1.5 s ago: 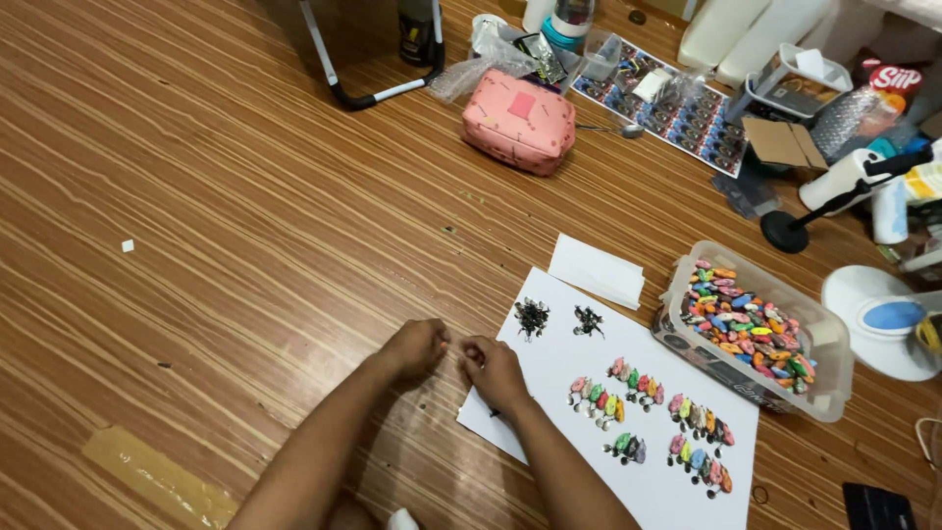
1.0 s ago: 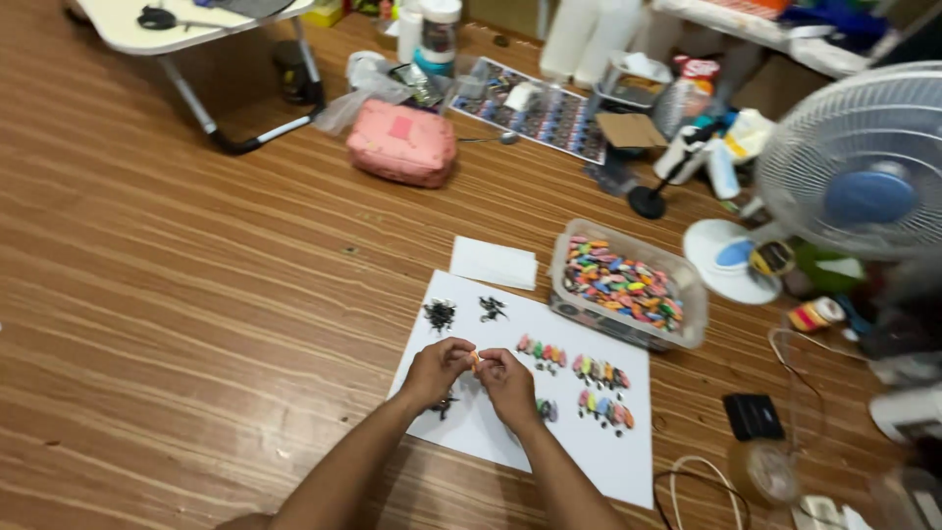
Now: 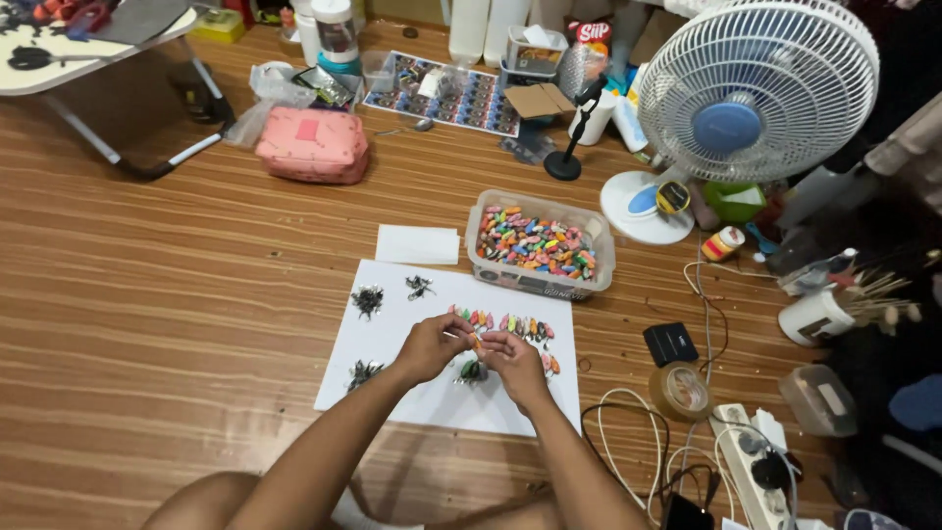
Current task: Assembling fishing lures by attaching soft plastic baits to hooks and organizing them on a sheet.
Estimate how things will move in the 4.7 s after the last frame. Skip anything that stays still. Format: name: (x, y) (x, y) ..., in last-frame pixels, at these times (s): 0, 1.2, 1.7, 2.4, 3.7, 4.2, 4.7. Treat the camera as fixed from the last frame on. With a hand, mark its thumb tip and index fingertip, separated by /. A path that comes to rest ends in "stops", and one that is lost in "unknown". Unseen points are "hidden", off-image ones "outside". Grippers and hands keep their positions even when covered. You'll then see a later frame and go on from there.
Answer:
orange soft plastic bait: (474, 342) (491, 347) (529, 403) (530, 445) (467, 362) (427, 352) (422, 358)
left hand: (471, 347)/(469, 334) (486, 353)/(493, 341) (523, 411)/(532, 394) (520, 451)/(532, 438) (480, 363)/(493, 354) (446, 352)/(453, 341) (439, 362)/(445, 357)
right hand: (477, 353)/(483, 335) (493, 367)/(501, 350) (530, 420)/(540, 407) (531, 465)/(540, 448) (486, 368)/(491, 359) (444, 356)/(457, 329) (442, 374)/(451, 337)

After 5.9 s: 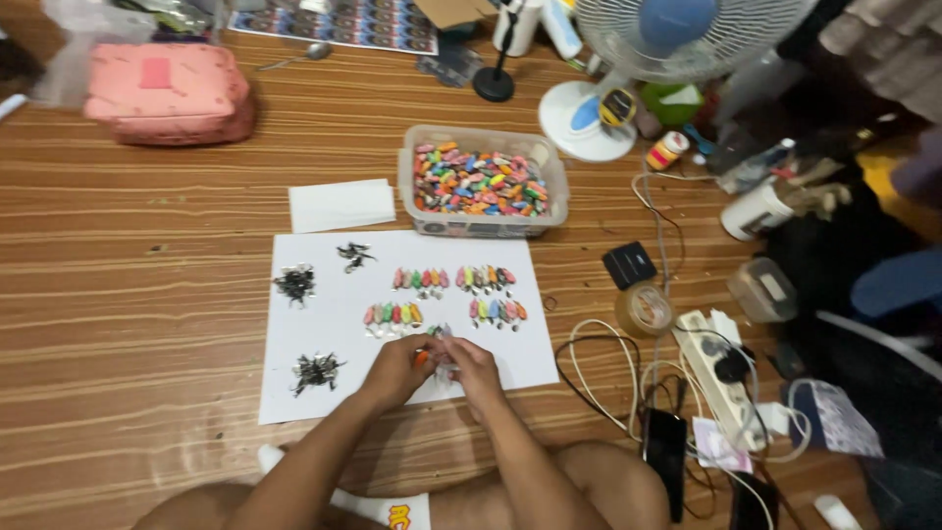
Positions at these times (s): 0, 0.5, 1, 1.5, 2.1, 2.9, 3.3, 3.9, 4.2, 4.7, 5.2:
orange soft plastic bait: (422, 356) (427, 371) (422, 366) (422, 348) (424, 321) (427, 313) (423, 310) (426, 305) (427, 312) (440, 297) (452, 284)
hook with wire leader and spinner: hidden hidden hidden (444, 364) (445, 363) (447, 362) (446, 365) (447, 363) (447, 367) (465, 359) (476, 350)
left hand: (431, 368)/(440, 354) (436, 382)/(433, 366) (429, 382)/(425, 365) (414, 347)/(416, 339) (417, 314)/(427, 301) (423, 317)/(424, 306) (424, 316)/(425, 305) (425, 313)/(428, 300) (417, 310)/(420, 302) (424, 313)/(426, 309) (421, 308)/(423, 300)
right hand: (449, 342)/(439, 340) (441, 352)/(437, 351) (438, 349)/(435, 345) (446, 338)/(440, 336) (464, 308)/(457, 304) (434, 325)/(430, 324) (434, 325)/(430, 323) (437, 318)/(433, 319) (445, 318)/(435, 314) (463, 320)/(470, 305) (455, 296)/(455, 283)

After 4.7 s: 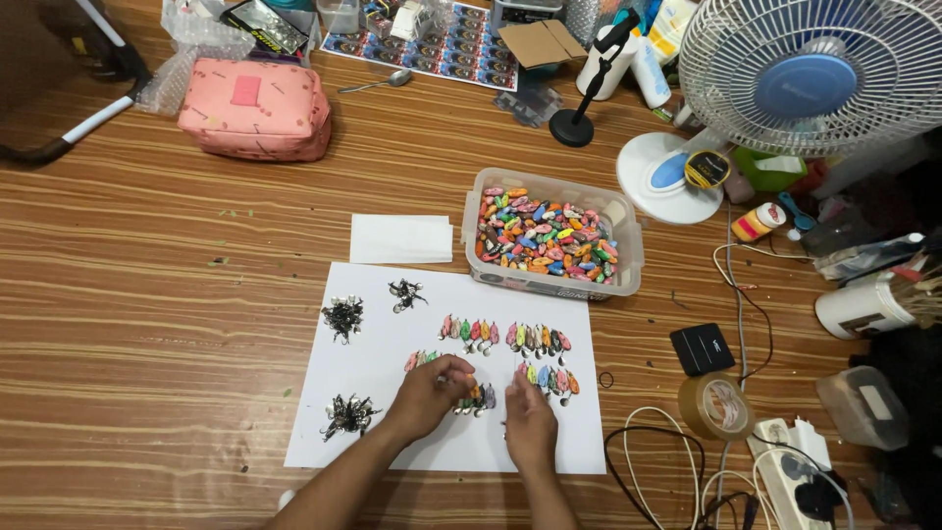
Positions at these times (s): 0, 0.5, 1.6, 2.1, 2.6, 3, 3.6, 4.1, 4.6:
orange soft plastic bait: (489, 364) (503, 349) hidden hidden hidden hidden hidden hidden hidden
hook with wire leader and spinner: (505, 428) (528, 407) stops
left hand: (470, 383)/(473, 377) (468, 378)/(471, 367) (482, 375)/(485, 356) (502, 412)/(506, 389) (555, 467)/(560, 441) outside/(656, 523) outside outside outside
right hand: (510, 392)/(519, 374) (505, 364)/(506, 348) (501, 365)/(503, 347) (526, 412)/(540, 393) (584, 473)/(597, 455) outside outside outside outside

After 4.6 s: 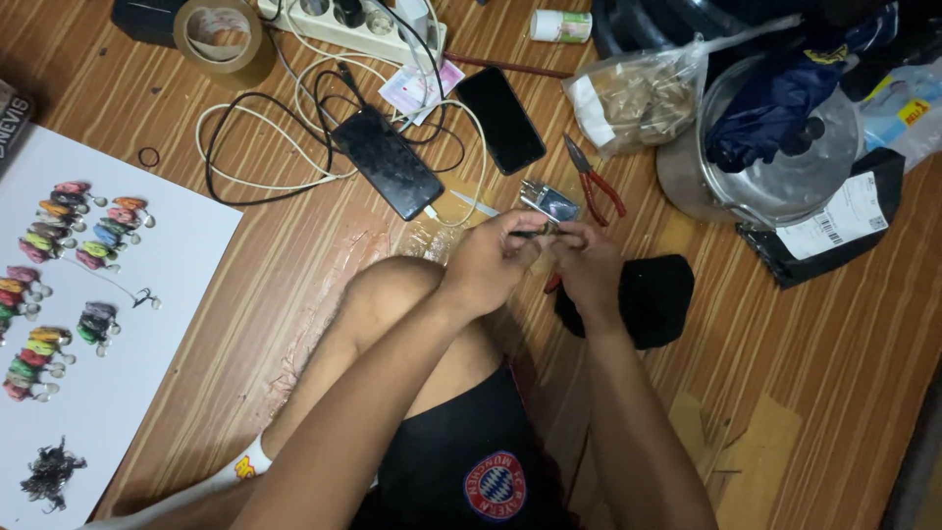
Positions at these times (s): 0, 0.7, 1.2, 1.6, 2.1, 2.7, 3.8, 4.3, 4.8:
red and black handled pliers: (552, 280) (546, 253) (515, 204) (495, 201) (482, 193) (474, 193) (361, 196) (21, 414) outside
red needle-nose pliers: (592, 180) (592, 180) (592, 180) (592, 180) (592, 180) (570, 163) (391, 174) (10, 406) outside
black-handled scissors: (503, 219) (503, 219) (503, 219) (504, 198) (506, 166) (458, 185) (365, 170) outside outside
left hand: (541, 247)/(547, 221) (536, 246)/(539, 220) (509, 222)/(522, 224) (499, 214)/(510, 213) (504, 194)/(493, 175) (486, 211)/(471, 173) (387, 200)/(362, 167) (52, 402)/(40, 362) outside
right hand: (553, 244)/(558, 228) (547, 245)/(556, 239) (529, 236)/(526, 225) (517, 242)/(527, 226) (511, 215)/(521, 205) (555, 194)/(562, 177) (403, 217)/(413, 162) (124, 392)/(89, 334) outside

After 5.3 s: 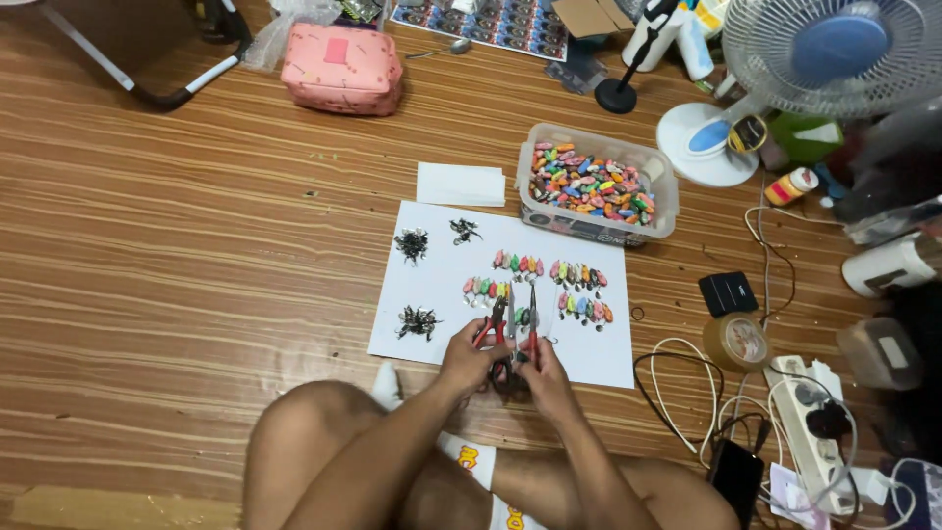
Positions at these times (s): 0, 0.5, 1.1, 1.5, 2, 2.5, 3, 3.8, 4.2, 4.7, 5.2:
hook with wire leader and spinner: (557, 331) (557, 331) (557, 331) (557, 331) (543, 347) (530, 328) (524, 335) stops
red and black handled pliers: (496, 321) (481, 348) (473, 347) (470, 338) (490, 326) (502, 302) (501, 291) (499, 296) stops
red needle-nose pliers: (531, 333) (574, 374) (550, 371) (540, 347) (529, 308) stops
black-handled scissors: (511, 346) (552, 389) (531, 384) (517, 362) stops
left hand: (510, 346)/(496, 325) (484, 342)/(483, 348) (480, 357)/(478, 360) (474, 352)/(470, 349) (498, 336)/(493, 339) (522, 314)/(514, 322) (528, 312)/(517, 307) (526, 321)/(513, 319) (530, 334)/(520, 323) stops
right hand: (511, 364)/(518, 346) (531, 403)/(534, 392) (518, 395)/(524, 380) (507, 388)/(515, 369) (546, 346)/(550, 342) (535, 329)/(544, 318) (524, 340)/(543, 329) (538, 324)/(519, 320) (547, 323)/(541, 312) (543, 322)/(539, 312) (539, 317)/(533, 307)

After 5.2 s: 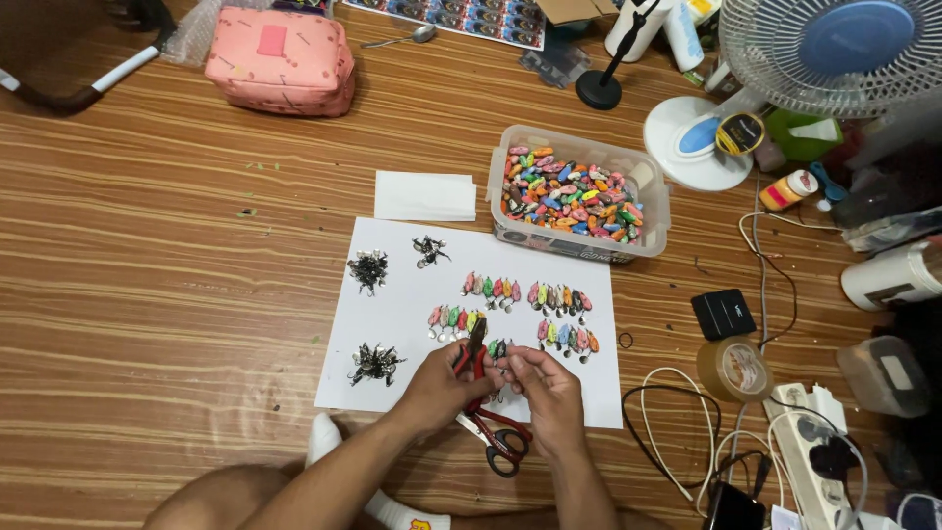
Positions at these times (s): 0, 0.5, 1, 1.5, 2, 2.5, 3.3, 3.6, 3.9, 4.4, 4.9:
hook with wire leader and spinner: (503, 374) (503, 373) (502, 374) (501, 374) (495, 376) (496, 376) (546, 359) (529, 390) (522, 403) hidden hidden
red and black handled pliers: (473, 349) (473, 348) (474, 351) (474, 351) (473, 369) (465, 350) (435, 320) (415, 314) (422, 312) (426, 307) (423, 305)
left hand: (497, 386)/(490, 371) (494, 383)/(491, 368) (495, 386)/(491, 368) (494, 385)/(493, 371) (490, 403)/(490, 388) (489, 375)/(483, 367) (422, 302)/(449, 314) (393, 299)/(428, 297) (404, 305)/(431, 293) stops
right hand: (515, 364)/(508, 350) (514, 364)/(507, 351) (515, 364)/(507, 353) (514, 365)/(506, 353) (500, 373)/(488, 361) (517, 360)/(507, 350) (579, 339)/(569, 327) (559, 347)/(547, 339) (530, 352)/(518, 345) (555, 344)/(547, 338) (528, 359)/(520, 351)

